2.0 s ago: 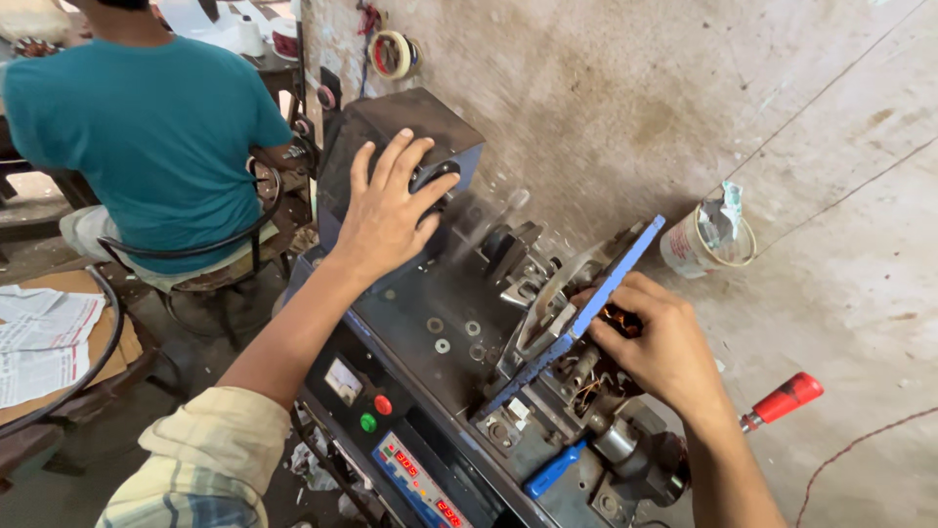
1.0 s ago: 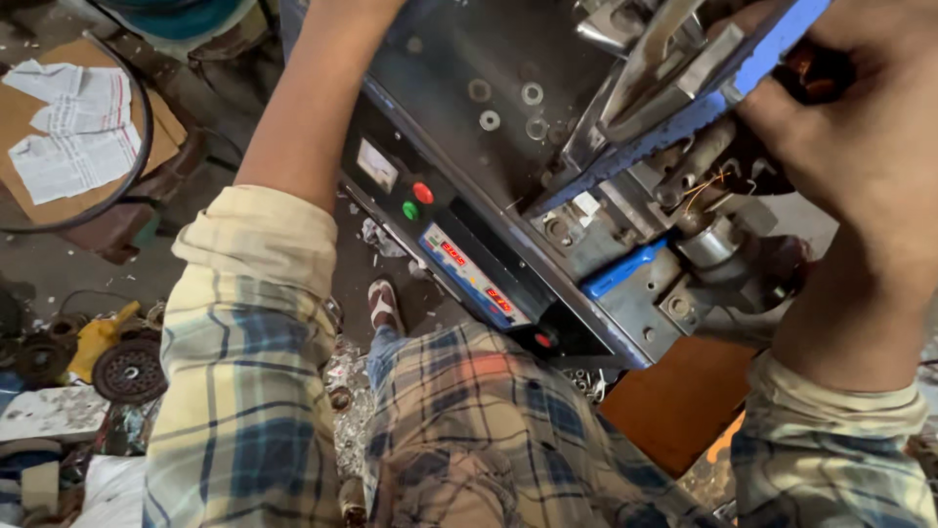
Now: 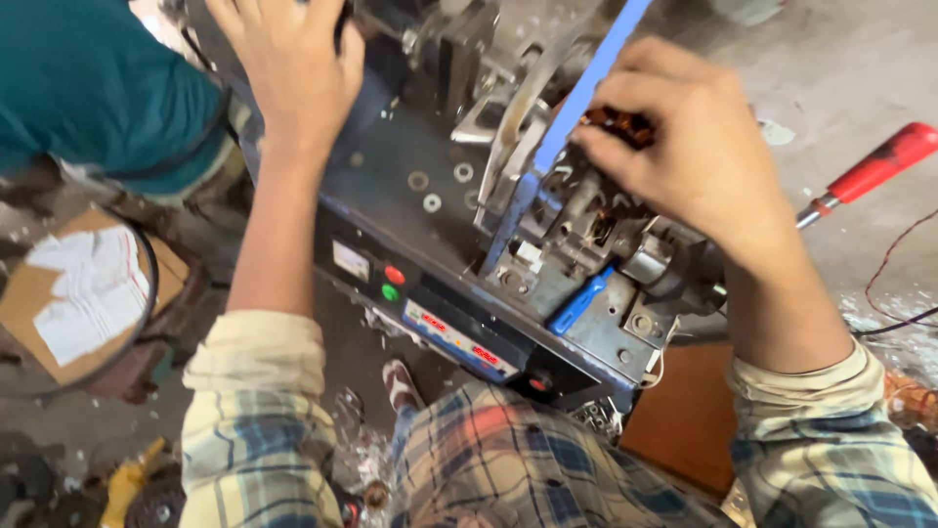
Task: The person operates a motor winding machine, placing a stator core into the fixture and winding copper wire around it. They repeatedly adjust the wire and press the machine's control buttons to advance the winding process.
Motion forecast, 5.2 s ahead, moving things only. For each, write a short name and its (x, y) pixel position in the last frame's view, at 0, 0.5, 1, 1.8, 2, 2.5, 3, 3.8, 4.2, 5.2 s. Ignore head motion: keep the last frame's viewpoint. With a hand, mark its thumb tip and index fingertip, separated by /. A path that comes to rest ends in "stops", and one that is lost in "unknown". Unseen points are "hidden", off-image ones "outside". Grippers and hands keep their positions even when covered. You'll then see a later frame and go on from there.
stator core with copper windings: (613, 158) (584, 174) (587, 180) (587, 155) (593, 161) (626, 176) (618, 181) (645, 153) (634, 153) (619, 146)
metal winding arm with counterweight: (447, 51) (428, 59) (429, 63) (445, 41) stops
left hand: (341, 37)/outside (428, 102)/(428, 54) (410, 144)/(324, 66) (601, 216)/(532, 146) (614, 210)/(546, 155) (623, 214)/(590, 157) (604, 233)/(549, 159) (563, 152)/(595, 117) (555, 145)/(575, 116) (563, 223)/(586, 201)
right hand: (581, 134)/(580, 92) (571, 155)/(558, 123) (571, 158)/(554, 120) (588, 134)/(573, 97) (594, 132)/(578, 97) (623, 174)/(670, 109) (612, 171)/(616, 133) (639, 129)/(634, 93) (615, 121)/(606, 83) (591, 113)/(591, 69)

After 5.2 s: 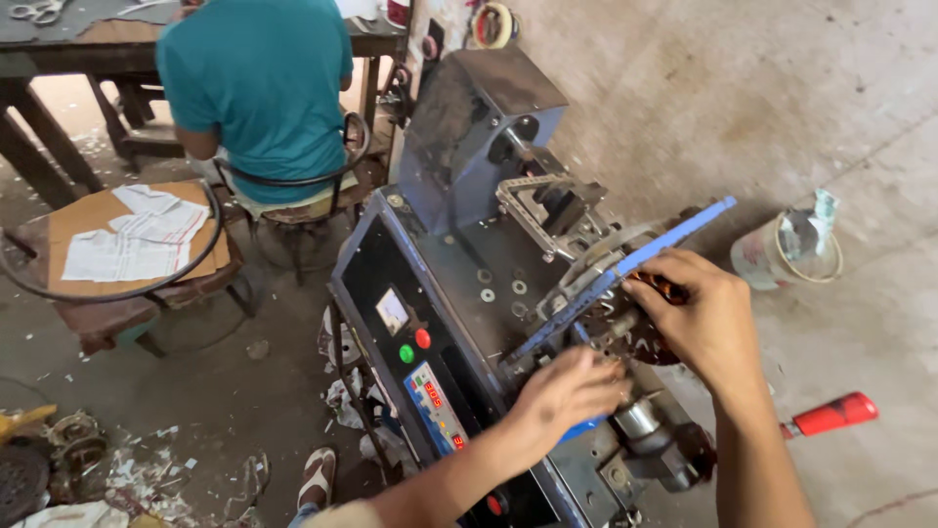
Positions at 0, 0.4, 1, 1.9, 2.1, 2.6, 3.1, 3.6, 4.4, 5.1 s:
left hand: (576, 358)/(597, 356) (401, 422)/(389, 376) (386, 411)/(399, 357) (570, 359)/(588, 332) (593, 311)/(624, 293) (612, 295)/(630, 283) (617, 295)/(634, 286) (619, 299)/(631, 298) (621, 291)/(639, 280) (602, 320)/(623, 296)

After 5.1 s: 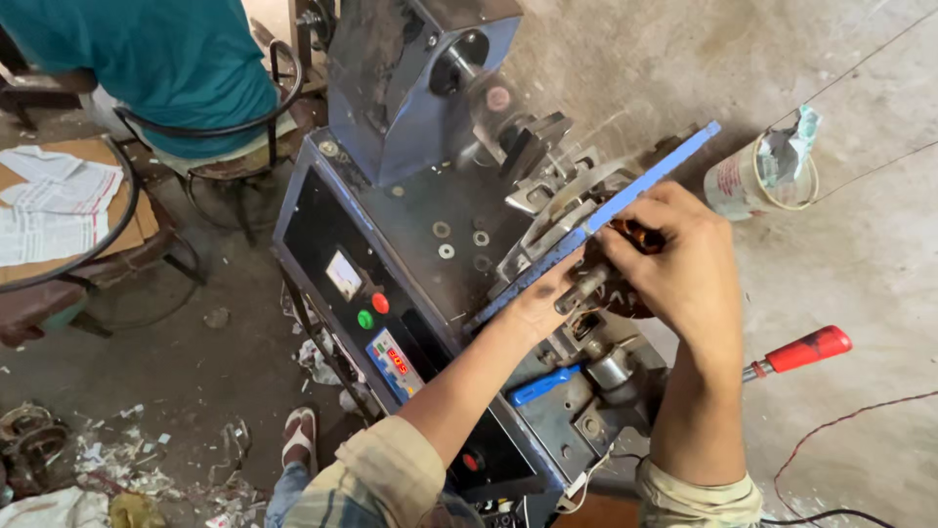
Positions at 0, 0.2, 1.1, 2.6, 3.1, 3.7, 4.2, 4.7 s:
left hand: (571, 269)/(592, 239) (591, 242)/(599, 234) (591, 245)/(600, 232) (588, 245)/(598, 236) (582, 249)/(591, 236) (567, 264)/(607, 223) (595, 239)/(607, 230) (582, 239)/(595, 225)

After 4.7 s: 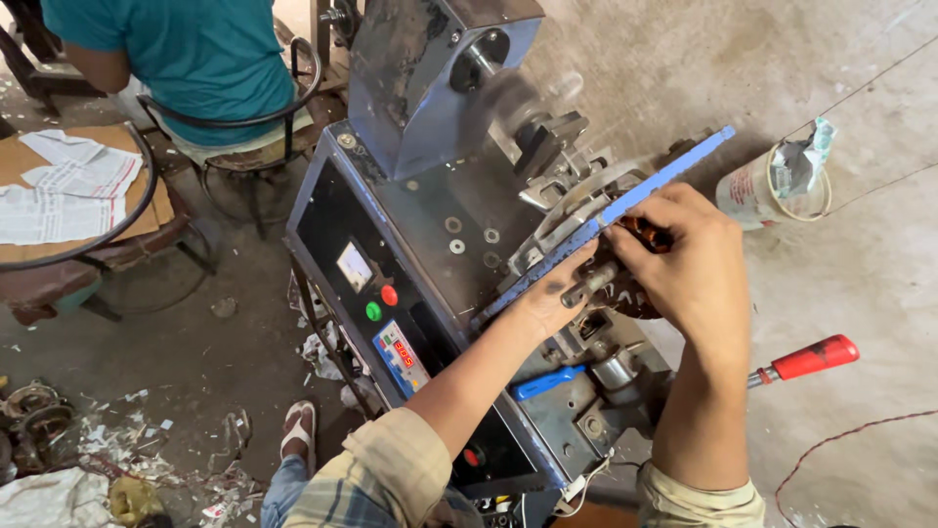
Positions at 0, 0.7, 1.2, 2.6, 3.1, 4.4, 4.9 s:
left hand: (591, 240)/(605, 228) (584, 250)/(605, 228) (599, 238)/(607, 230) (598, 242)/(608, 228) (594, 237)/(603, 221) (448, 94)/(473, 51) (467, 87)/(493, 51)

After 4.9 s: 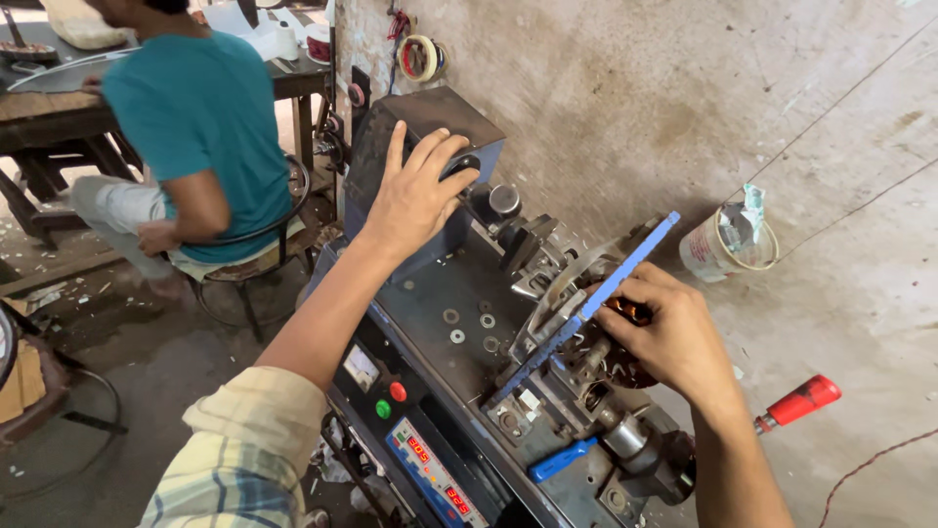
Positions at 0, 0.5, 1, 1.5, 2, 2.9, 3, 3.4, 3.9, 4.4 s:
stator core with copper windings: (619, 337) (620, 341) (613, 343) (620, 341) (621, 359) (654, 397) (651, 388) (638, 342) (628, 338) (625, 338)
left hand: (456, 201)/(474, 172) (446, 199)/(458, 243) (590, 400)/(562, 339) (626, 368)/(583, 322) (615, 394)/(600, 339) (600, 380)/(620, 331) (599, 360)/(632, 325) (577, 329)/(594, 314) (556, 352)/(578, 305) (558, 377)/(594, 314)
right hand: (603, 313)/(599, 289) (600, 316)/(599, 290) (601, 320)/(600, 291) (616, 326)/(612, 292) (625, 356)/(649, 315) (660, 385)/(665, 365) (657, 376)/(659, 354) (633, 326)/(633, 304) (611, 312)/(614, 290) (612, 314)/(608, 288)

